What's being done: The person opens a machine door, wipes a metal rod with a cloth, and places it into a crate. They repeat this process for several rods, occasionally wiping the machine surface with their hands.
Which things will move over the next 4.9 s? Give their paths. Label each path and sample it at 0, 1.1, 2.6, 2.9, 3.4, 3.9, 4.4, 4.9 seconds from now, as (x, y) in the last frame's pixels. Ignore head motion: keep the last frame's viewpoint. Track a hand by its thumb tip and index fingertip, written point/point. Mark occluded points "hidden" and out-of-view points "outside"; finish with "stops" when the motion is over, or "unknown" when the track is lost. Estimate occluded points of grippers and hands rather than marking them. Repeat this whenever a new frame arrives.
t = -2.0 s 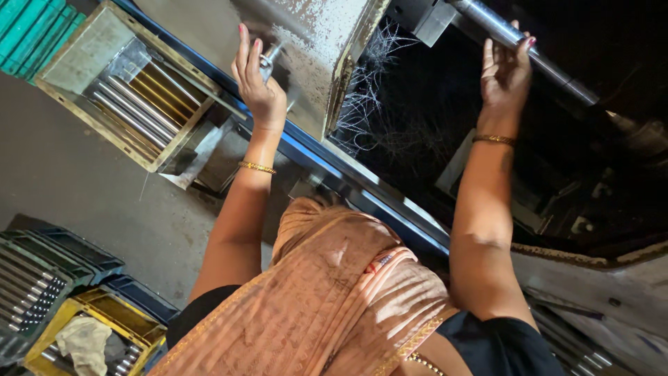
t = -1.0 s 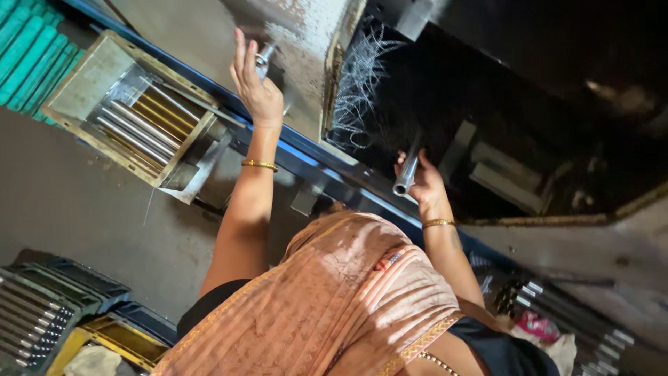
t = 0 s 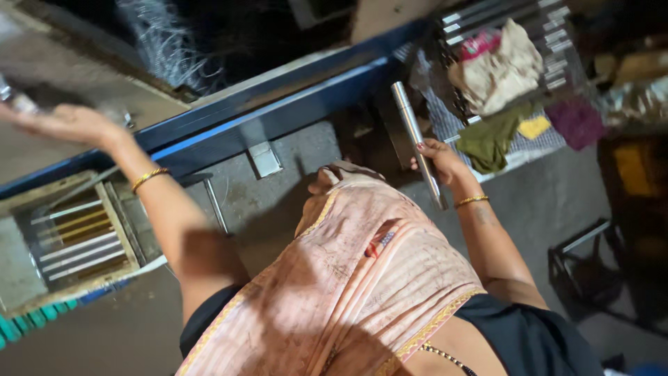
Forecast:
shiny steel rod: (417, 144) (518, 146) (520, 126) stops
dark steel rod with bright ends: hidden hidden (489, 53) (488, 53) (503, 49) (462, 78) (369, 114) (337, 55)
cream rag with pink floral border: (498, 69) (498, 69) (506, 97) (508, 106) (511, 98) stops
left hand: (14, 92)/outside (442, 103)/(467, 60) (430, 65)/(426, 71) (434, 63)/(435, 69) (473, 65)/(481, 76) (394, 90)/(400, 88) (320, 153)/(316, 140) (258, 121)/(244, 104)
right hand: (414, 141)/(412, 145) (510, 128)/(508, 129) (467, 113)/(487, 95) (487, 99)/(494, 94) (537, 21)/(506, 28) (463, 71)/(461, 62) (370, 114)/(367, 98) (341, 63)/(340, 38)

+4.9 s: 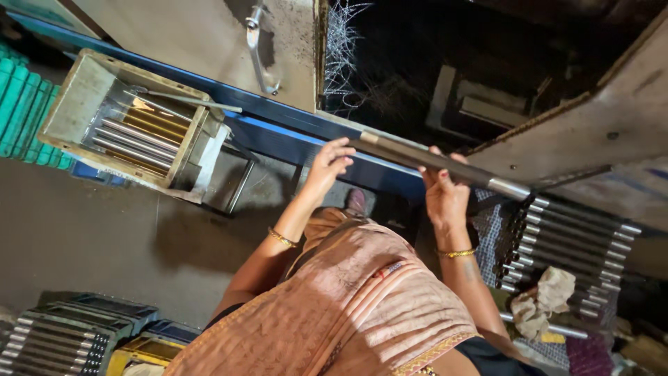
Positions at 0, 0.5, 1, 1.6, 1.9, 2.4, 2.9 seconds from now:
dark steel rod with bright ends: (445, 165) (482, 51) outside outside outside outside outside
left hand: (347, 160)/(347, 142) (258, 42)/(236, 14) (240, 38)/(217, 9) (238, 46)/(217, 17) (238, 45)/(217, 15) (236, 44)/(217, 15) (241, 35)/(220, 7)
right hand: (442, 172)/(454, 155) (472, 55)/(494, 40) (460, 6)/outside outside outside outside outside

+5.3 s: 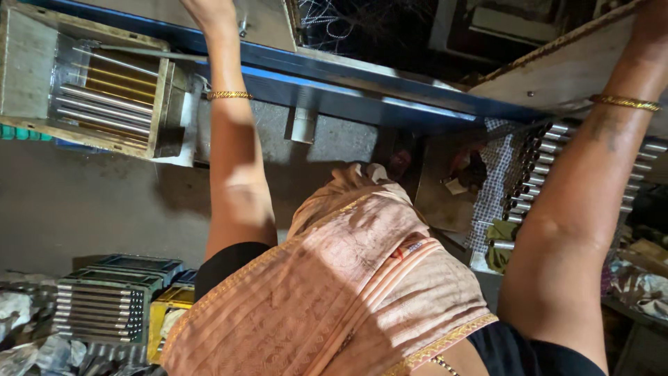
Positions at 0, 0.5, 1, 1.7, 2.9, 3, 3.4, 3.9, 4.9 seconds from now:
sliding machine door with metal handle: (235, 16) (235, 16) (235, 16) (235, 16) (235, 16) (235, 16) (235, 16) (235, 16) outside

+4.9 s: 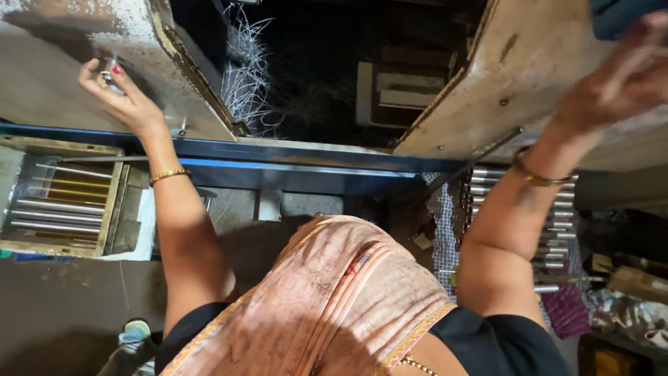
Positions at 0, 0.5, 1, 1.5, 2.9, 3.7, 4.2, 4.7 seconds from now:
sliding machine door with metal handle: (99, 68) (103, 64) (101, 82) (133, 92) (342, 65) (341, 75) (320, 91) (305, 115)
left hand: (111, 65)/(91, 58) (106, 65)/(88, 58) (109, 41)/(89, 36) (149, 53)/(146, 60) (423, 118)/(411, 110) (423, 99)/(413, 91) (418, 77)/(412, 69) (380, 78)/(366, 51)
right hand: (626, 21)/(630, 9) (653, 33)/(647, 28) (565, 30)/(579, 2) (512, 30)/(520, 7) (538, 90)/(584, 42) (561, 28)/(554, 8) unknown

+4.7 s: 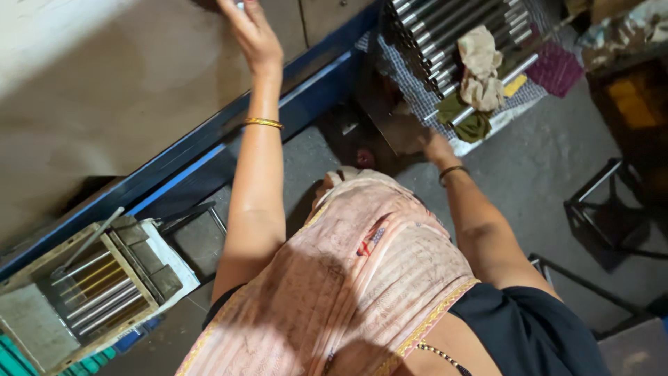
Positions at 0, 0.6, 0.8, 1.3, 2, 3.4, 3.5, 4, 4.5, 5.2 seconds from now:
shiny steel rod: (495, 90) (495, 90) (495, 90) (495, 90) (495, 90) (552, 48) (577, 15) (413, 20) (407, 43) (419, 65)
cream rag with pink floral border: (480, 68) (471, 63) (474, 69) outside (416, 58) (419, 42) (425, 39) (441, 12) (389, 13) (329, 16)
sliding machine door with metal handle: (177, 73) (162, 68) (165, 70) (207, 83) stops
left hand: outside (206, 32)/(187, 19) (211, 60)/(186, 50) (328, 85)/(323, 70) (373, 61)/(384, 55) (369, 38)/(369, 30) (376, 35)/(375, 28) (388, 17)/(382, 13) (330, 13)/outside (259, 4)/outside
right hand: (411, 132)/(424, 121) (443, 87)/(446, 72) (464, 56)/(469, 48) outside (472, 57)/(469, 57) (475, 114)/(472, 103) (474, 107)/(474, 91) (410, 85)/(409, 57) (431, 92)/(409, 77) (441, 90)/(428, 68)

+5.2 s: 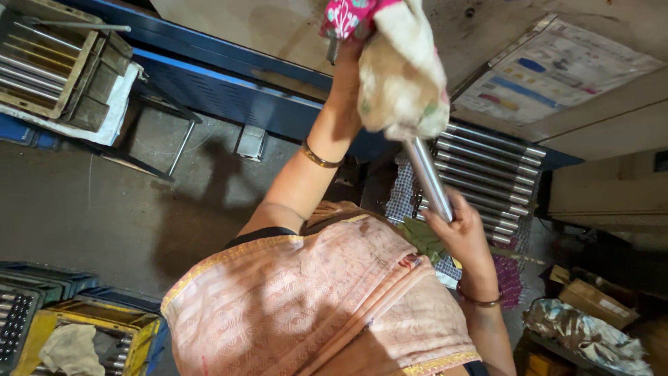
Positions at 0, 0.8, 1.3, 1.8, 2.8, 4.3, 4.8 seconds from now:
shiny steel rod: (406, 131) (440, 145) (428, 123) (437, 90) (379, 146) (347, 131) (352, 105)
cream rag with pink floral border: (395, 63) (361, 40) (444, 142) (463, 191) (400, 215) (464, 165) (464, 165)
cleaning stick with olive green cloth: (444, 242) (444, 242) (444, 242) (444, 242) (444, 242) (463, 254) (496, 254)
left hand: (372, 31)/(394, 31) (335, 30)/(368, 24) (440, 126)/(445, 92) (470, 182)/(474, 155) (385, 130)/(372, 150) (341, 110)/(340, 120) (328, 62)/(330, 91)
right hand: (424, 214)/(431, 191) (443, 229)/(459, 205) (483, 199)/(465, 172) (491, 199)/(520, 139) (381, 239)/(394, 204) (471, 248)/(484, 263) (503, 252)/(518, 251)

